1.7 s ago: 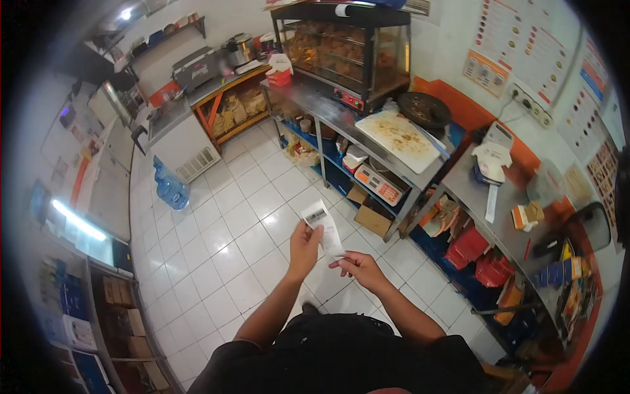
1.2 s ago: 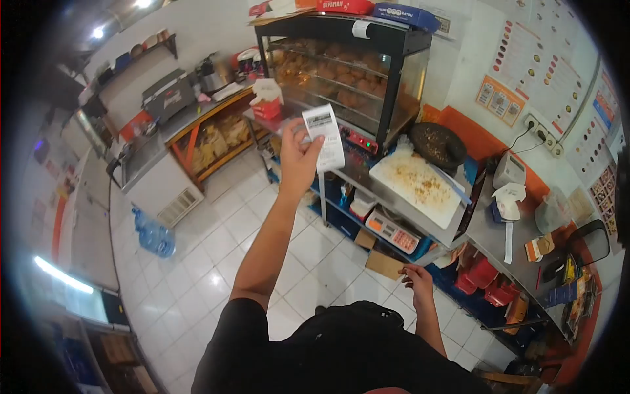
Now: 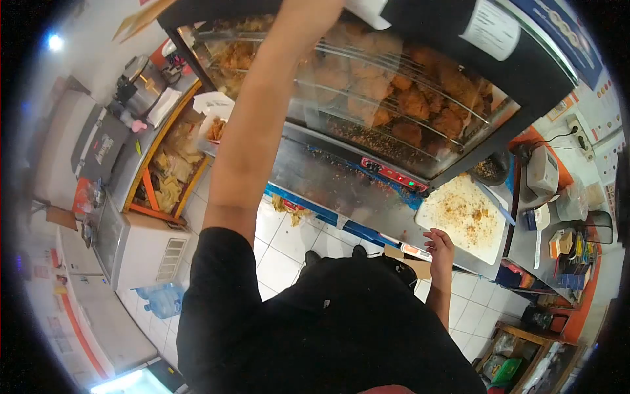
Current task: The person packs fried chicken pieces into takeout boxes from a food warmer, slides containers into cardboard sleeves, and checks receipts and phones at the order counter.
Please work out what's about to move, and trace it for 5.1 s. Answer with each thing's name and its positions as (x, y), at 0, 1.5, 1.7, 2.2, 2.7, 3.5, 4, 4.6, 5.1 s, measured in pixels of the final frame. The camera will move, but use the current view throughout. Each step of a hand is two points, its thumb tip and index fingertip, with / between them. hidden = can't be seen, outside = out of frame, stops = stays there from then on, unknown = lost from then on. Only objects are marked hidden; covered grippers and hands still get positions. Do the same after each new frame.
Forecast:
white paper receipt: (367, 10) outside outside outside stops
left hand: outside outside outside (423, 168)/(424, 162) (417, 203)/(418, 202) (379, 193)/(376, 189) (386, 228)/(392, 218) (385, 203)/(389, 194) (390, 204)/(388, 195)
right hand: (434, 235)/(433, 230) (454, 200)/(452, 196) (448, 165)/(448, 161) (465, 186)/(463, 184) (445, 226)/(439, 228) (417, 207)/(422, 197) (387, 209)/(382, 202) (389, 195)/(390, 182) (397, 180)/(392, 167)

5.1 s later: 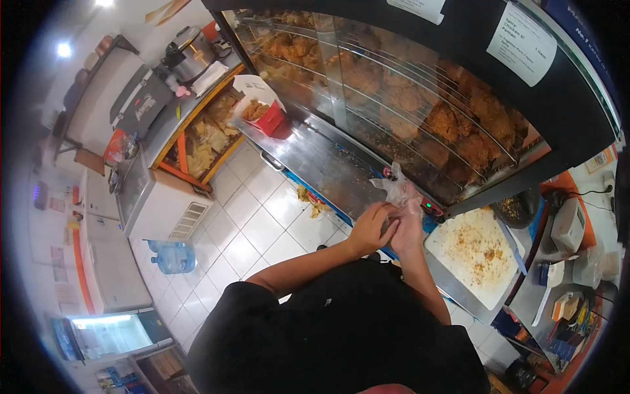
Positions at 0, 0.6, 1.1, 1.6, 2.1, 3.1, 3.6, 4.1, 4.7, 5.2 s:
red and white takeout box: (260, 108) (260, 108) (260, 108) (257, 105) (288, 143) (353, 185) stops
red and white takeout box: hidden hidden (219, 122) (242, 125) (241, 102) (322, 154) (326, 161) stops
sliding glass warmer door: (423, 123) (423, 123) (423, 123) (423, 123) (423, 123) (423, 123) (407, 104) (299, 57) (293, 58) (281, 81)
left hand: (394, 222)/(394, 212) (342, 198)/(339, 193) (243, 142)/(242, 139) (235, 108)/(237, 108) (246, 123)/(246, 121) (308, 155)/(307, 140) (378, 135)/(402, 133) (347, 149)/(364, 138) (332, 117)/(343, 107) (321, 118)/(336, 111)
right hand: (408, 199)/(408, 184) (348, 172)/(348, 166) (267, 124)/(283, 112) (276, 128)/(281, 127) (313, 172)/(318, 166) (423, 223)/(437, 224) (438, 188)/(463, 199) (388, 145)/(394, 137) (382, 143)/(382, 138) (367, 126)/(370, 121)

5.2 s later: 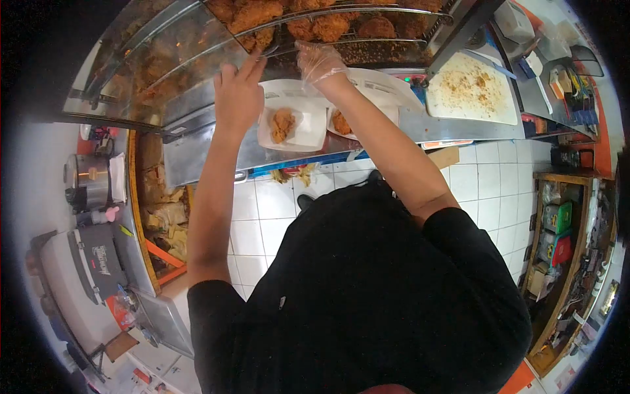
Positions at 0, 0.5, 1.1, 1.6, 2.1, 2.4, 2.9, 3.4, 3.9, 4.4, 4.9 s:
left hand: (249, 85)/(258, 64) (259, 186)/(261, 171) (264, 201)/(265, 188) (268, 196)/(269, 183) (299, 118)/(300, 104) (312, 146)/(314, 133) (293, 185)/(294, 174) (289, 188)/(288, 177) (288, 187)/(289, 177) (289, 186)/(290, 174) (264, 153)/(254, 141)
right hand: (296, 56)/(292, 52) (270, 45)/(272, 49) (306, 36)/(307, 36) (330, 28)/(333, 30) (330, 48)/(341, 43) (302, 43)/(321, 46) (281, 45)/(292, 29) (271, 44)/(289, 31) unknown

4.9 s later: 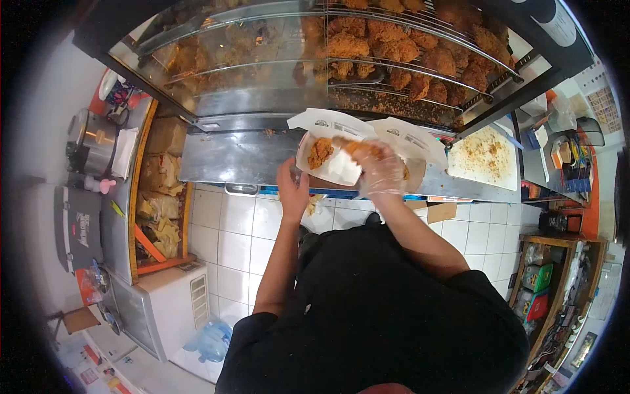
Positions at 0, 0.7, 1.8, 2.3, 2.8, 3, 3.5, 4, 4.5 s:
fried chicken drumstick: (360, 150) (328, 160) stops
left hand: (303, 175)/(296, 161) (303, 167)/(299, 151) (324, 248)/(323, 245) stops
right hand: (358, 152)/(366, 141) (328, 158)/(325, 147) (363, 88)/(370, 88) (351, 101)/(357, 99) (359, 90)/(362, 87) (358, 87)/(360, 84) (347, 80)/(347, 74) (341, 85)/(340, 80) (351, 67)/(352, 65)

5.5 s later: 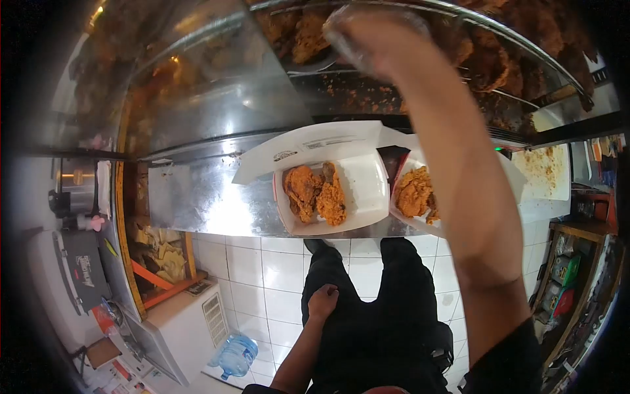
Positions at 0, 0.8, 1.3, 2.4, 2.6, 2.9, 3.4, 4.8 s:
left hand: (336, 291)/(334, 288) (346, 291)/(343, 287) (340, 291)/(338, 287) (326, 287)/(324, 280) (319, 287)/(316, 282) (313, 290)/(310, 281) (310, 292)/(308, 284) (306, 277)/(304, 269)
right hand: (319, 22)/(321, 30) (403, 51)/(402, 54) (321, 24)/(321, 32) (535, 76)/(545, 68) (515, 84)/(525, 75) (353, 37)/(360, 27) (326, 10)/(319, 13) (328, 57)/(330, 62)

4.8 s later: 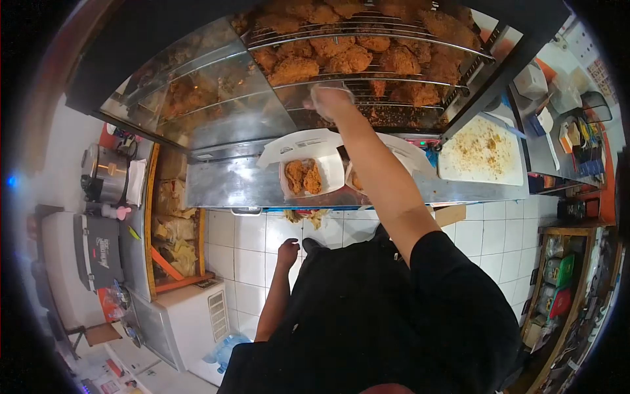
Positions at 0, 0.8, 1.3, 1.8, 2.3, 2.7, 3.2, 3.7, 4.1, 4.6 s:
metal tray of fried chicken: (290, 97) (296, 95) (309, 98) (328, 108) (340, 119) (335, 124) (336, 132) (347, 138) (362, 149) (470, 209)
left hand: (298, 246)/(297, 241) (306, 234)/(306, 230) (315, 214)/(317, 207) (311, 164)/(312, 154) (314, 157)/(314, 148) (326, 168)/(322, 164) (326, 185)/(324, 180) (296, 136)/(301, 129) (307, 149)/(308, 146) (414, 211)/(419, 206)
right hand: (306, 101)/(308, 103) (328, 85)/(327, 89) (352, 87)/(351, 91) (386, 109)/(380, 108) (388, 140)/(394, 139) (390, 142)/(395, 146) (395, 157)/(398, 156) (408, 170)/(414, 161) (431, 178)/(437, 173) (507, 247)/(505, 241)

